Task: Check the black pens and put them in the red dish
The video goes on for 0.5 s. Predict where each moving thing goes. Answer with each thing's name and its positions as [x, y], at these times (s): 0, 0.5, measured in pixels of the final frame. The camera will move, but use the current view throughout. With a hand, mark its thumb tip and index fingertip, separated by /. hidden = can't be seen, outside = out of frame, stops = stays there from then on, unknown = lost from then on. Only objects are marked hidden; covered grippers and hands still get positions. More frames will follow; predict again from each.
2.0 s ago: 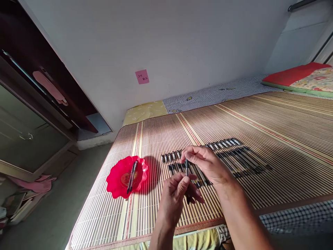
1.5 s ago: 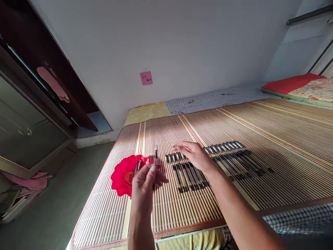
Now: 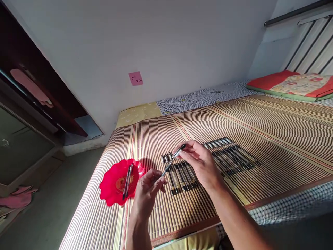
right hand: [179, 151]/[179, 147] [173, 159]/[174, 155]

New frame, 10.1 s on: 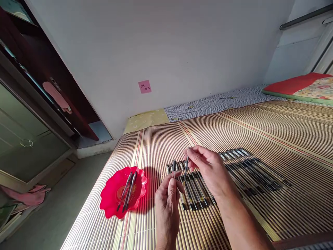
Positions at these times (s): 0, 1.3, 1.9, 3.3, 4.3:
black gel pen: [174, 179] [176, 184] [172, 184] [183, 187] [184, 187]
pen ink refill: [186, 167] [196, 156] hidden hidden hidden
left hand: [176, 176]/[180, 175] [177, 184]/[179, 178] [173, 180]/[176, 179] [185, 183]/[188, 184] [186, 182]/[189, 182]
right hand: [184, 149]/[184, 155] [210, 139]/[204, 140] [179, 157]/[175, 167] [180, 161]/[183, 166] [184, 156]/[183, 162]

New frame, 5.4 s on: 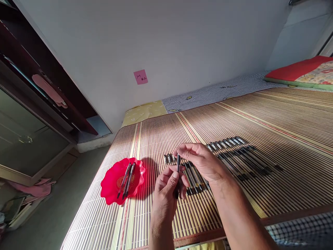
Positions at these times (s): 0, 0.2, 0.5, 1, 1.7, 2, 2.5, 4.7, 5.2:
black gel pen: [177, 176] [178, 174] [172, 169] [135, 172] [142, 172] [147, 172] [162, 168] [130, 174] [130, 175]
clear and black pen cap: [166, 159] [166, 159] [166, 159] [165, 158] [157, 172] [169, 151] [172, 148] hidden hidden
left hand: [179, 170]/[184, 170] [181, 170]/[182, 169] [175, 167]/[174, 165] [140, 168]/[141, 166] [147, 167]/[148, 165] [154, 169]/[154, 167] [165, 170]/[165, 168] [126, 182]/[127, 182] [126, 182]/[128, 180]
right hand: [175, 150]/[174, 156] [174, 149]/[176, 155] [171, 147]/[171, 152] [172, 170]/[162, 165] [158, 178]/[156, 183] [166, 152]/[167, 151] [171, 148]/[170, 147] unknown

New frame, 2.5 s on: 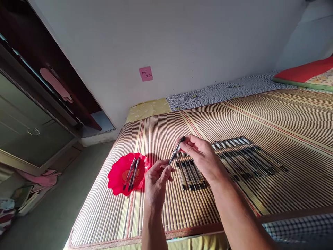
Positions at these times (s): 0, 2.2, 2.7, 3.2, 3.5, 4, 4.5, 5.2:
black gel pen: [171, 161] [136, 168] [136, 168] [134, 174] stops
black gel pen: [183, 177] [183, 177] [183, 177] [183, 177] [179, 174] [171, 177] [166, 168] [175, 166]
left hand: [172, 164]/[171, 162] [131, 175]/[131, 175] [131, 175]/[133, 173] [177, 172]/[175, 170] [177, 175]/[175, 174] [167, 179]/[168, 178] [167, 168]/[164, 177] [181, 166]/[175, 173]

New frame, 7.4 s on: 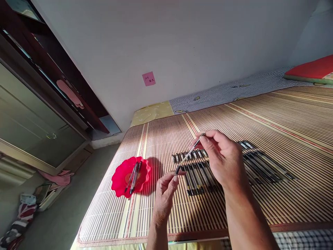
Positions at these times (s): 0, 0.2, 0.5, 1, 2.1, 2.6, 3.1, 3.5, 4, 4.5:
black gel pen: [173, 178] [174, 178] [173, 175] [173, 176] [174, 172] [179, 174] [180, 175] [181, 175] [182, 175] [178, 172]
left hand: [177, 175]/[184, 176] [179, 176]/[184, 177] [174, 172]/[178, 169] [173, 170]/[179, 175] [175, 169]/[177, 166] [179, 171]/[180, 167] [182, 172]/[182, 168] [183, 172]/[185, 169] [183, 172]/[184, 167] [184, 174]/[179, 168]
right hand: [201, 136]/[196, 137] [193, 140]/[188, 143] [177, 151]/[174, 154] [170, 162]/[167, 168] [177, 149]/[171, 153] [179, 149]/[174, 153] [178, 153]/[175, 156] [179, 152]/[177, 156] [178, 153]/[178, 158] [175, 152]/[176, 158]

